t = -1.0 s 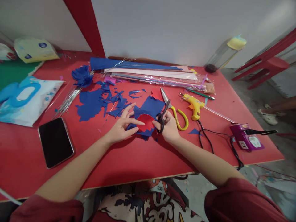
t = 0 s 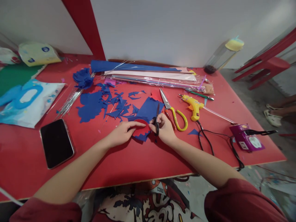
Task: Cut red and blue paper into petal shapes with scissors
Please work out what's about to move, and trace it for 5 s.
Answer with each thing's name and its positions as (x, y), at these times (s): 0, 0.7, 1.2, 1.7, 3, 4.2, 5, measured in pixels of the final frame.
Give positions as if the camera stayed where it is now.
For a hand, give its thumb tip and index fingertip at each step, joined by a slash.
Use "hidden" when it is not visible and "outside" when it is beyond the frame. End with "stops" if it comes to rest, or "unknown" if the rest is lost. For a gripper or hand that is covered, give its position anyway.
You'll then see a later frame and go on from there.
black-handled scissors: (157, 123) (150, 122) (150, 123) (149, 124) stops
red paper petal: (141, 128) (135, 111) (134, 112) (132, 114) (133, 115) (136, 116) (135, 118)
folded blue paper piece: (142, 136) (137, 122) (136, 123) (136, 125) (136, 126) (138, 127) (137, 129)
left hand: (136, 128)/(146, 127) (127, 110)/(140, 109) (125, 111)/(138, 111) (122, 113)/(139, 112) (127, 113)/(139, 113) (129, 115)/(141, 114) (128, 117)/(141, 116)
right hand: (147, 127)/(158, 123) (152, 131)/(152, 124) (156, 130)/(151, 128) (154, 132)/(152, 131) (154, 133)/(153, 131) (158, 131)/(154, 131) (159, 134)/(153, 131)

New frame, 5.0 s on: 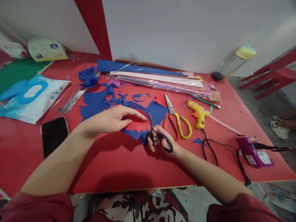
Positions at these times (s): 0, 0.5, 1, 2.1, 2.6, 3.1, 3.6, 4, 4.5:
red paper petal: (138, 123) (139, 124) (139, 124) (141, 125) (141, 124) (140, 124) (140, 125) (139, 127) (139, 129)
folded blue paper piece: (139, 134) (139, 135) (139, 135) (141, 136) (141, 136) (140, 136) (139, 137) (137, 138) (135, 140)

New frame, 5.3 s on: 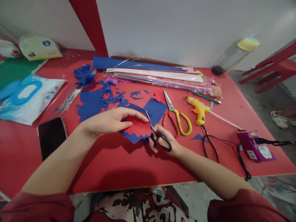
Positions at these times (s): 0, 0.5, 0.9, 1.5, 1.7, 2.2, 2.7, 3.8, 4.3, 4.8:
black-handled scissors: (153, 131) (153, 131) (153, 131) (151, 133) (150, 133) (150, 133) (151, 133) (149, 135) stops
red paper petal: (138, 127) (138, 128) (138, 128) (134, 133) (133, 133) (134, 133) (136, 133) (133, 135) stops
folded blue paper piece: (135, 138) (135, 140) (134, 139) (128, 143) (128, 144) (129, 144) (131, 143) (127, 145) stops
left hand: (132, 124)/(146, 122) (133, 124)/(147, 124) (131, 124)/(146, 124) (128, 127)/(144, 129) (127, 127)/(143, 130) (128, 128)/(144, 129) (129, 127)/(145, 128) (126, 130)/(143, 133) stops
right hand: (159, 139)/(157, 137) (159, 140)/(157, 138) (159, 141)/(157, 138) (160, 143)/(154, 139) (159, 144)/(154, 140) (159, 142)/(154, 139) (158, 141)/(154, 139) (157, 145)/(154, 141) stops

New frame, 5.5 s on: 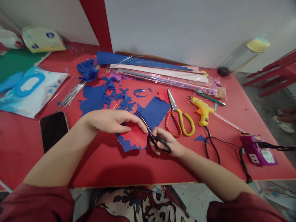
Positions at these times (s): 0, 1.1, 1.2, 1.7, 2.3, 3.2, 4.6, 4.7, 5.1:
black-handled scissors: (151, 134) (151, 135) (152, 135) (151, 136) (155, 130) (161, 127) (169, 120) stops
red paper petal: (136, 136) (137, 140) (136, 140) (136, 139) (139, 135) (146, 135) (153, 124) stops
folded blue paper piece: (127, 146) (128, 149) (127, 150) (127, 149) (132, 144) (141, 144) (148, 133) stops
left hand: (129, 130)/(146, 134) (130, 133)/(145, 138) (129, 133)/(145, 138) (130, 133)/(145, 137) (132, 129)/(147, 131) (137, 130)/(154, 132) (157, 120)/(156, 117) (157, 119)/(156, 118) (155, 119)/(154, 121)
right hand: (157, 144)/(156, 140) (157, 146)/(156, 139) (157, 146)/(157, 139) (156, 146)/(156, 139) (155, 143)/(158, 135) (151, 137)/(162, 128) (157, 126)/(171, 122) stops

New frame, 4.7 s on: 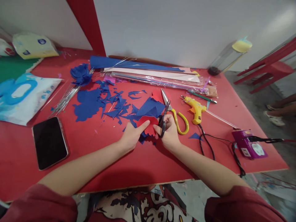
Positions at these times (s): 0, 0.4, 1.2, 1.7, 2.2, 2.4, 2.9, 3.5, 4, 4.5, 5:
black-handled scissors: (163, 120) (162, 121) (161, 124) (151, 127) stops
red paper petal: (148, 125) (147, 125) (144, 121) (133, 110) (137, 117) stops
folded blue paper piece: (144, 134) (143, 135) (143, 133) (138, 124) (140, 130) stops
left hand: (151, 120)/(150, 118) (149, 120)/(149, 122) (147, 116)/(145, 118) (136, 105)/(128, 110) (141, 113)/(134, 118) (141, 113)/(136, 118) (143, 113)/(139, 115) (143, 114)/(141, 114) (145, 114)/(140, 117) (144, 114)/(140, 116) (143, 114)/(138, 115)
right hand: (152, 127)/(165, 122) (151, 127)/(164, 123) (150, 129)/(162, 125) (151, 136)/(153, 131) (152, 133)/(153, 131) (153, 133)/(154, 131) stops

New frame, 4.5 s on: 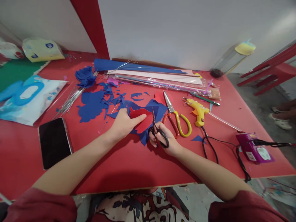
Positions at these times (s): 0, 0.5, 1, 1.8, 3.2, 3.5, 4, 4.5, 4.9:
black-handled scissors: (156, 128) (155, 128) (155, 128) (155, 128) (151, 132) stops
red paper petal: (142, 119) (142, 119) (142, 119) (142, 120) (135, 122) stops
folded blue paper piece: (144, 134) (144, 133) (144, 133) (145, 134) (138, 110) stops
left hand: (147, 115)/(143, 118) (145, 116)/(141, 117) (147, 116)/(144, 115) (147, 116)/(143, 116) (140, 120)/(139, 110) (139, 121)/(138, 112) (138, 121)/(138, 111) (140, 122)/(140, 112) (141, 123)/(140, 113)
right hand: (157, 134)/(157, 133) (157, 133)/(157, 132) (156, 134)/(156, 132) (156, 133)/(156, 132) (155, 138)/(155, 136) (154, 139)/(154, 137) stops

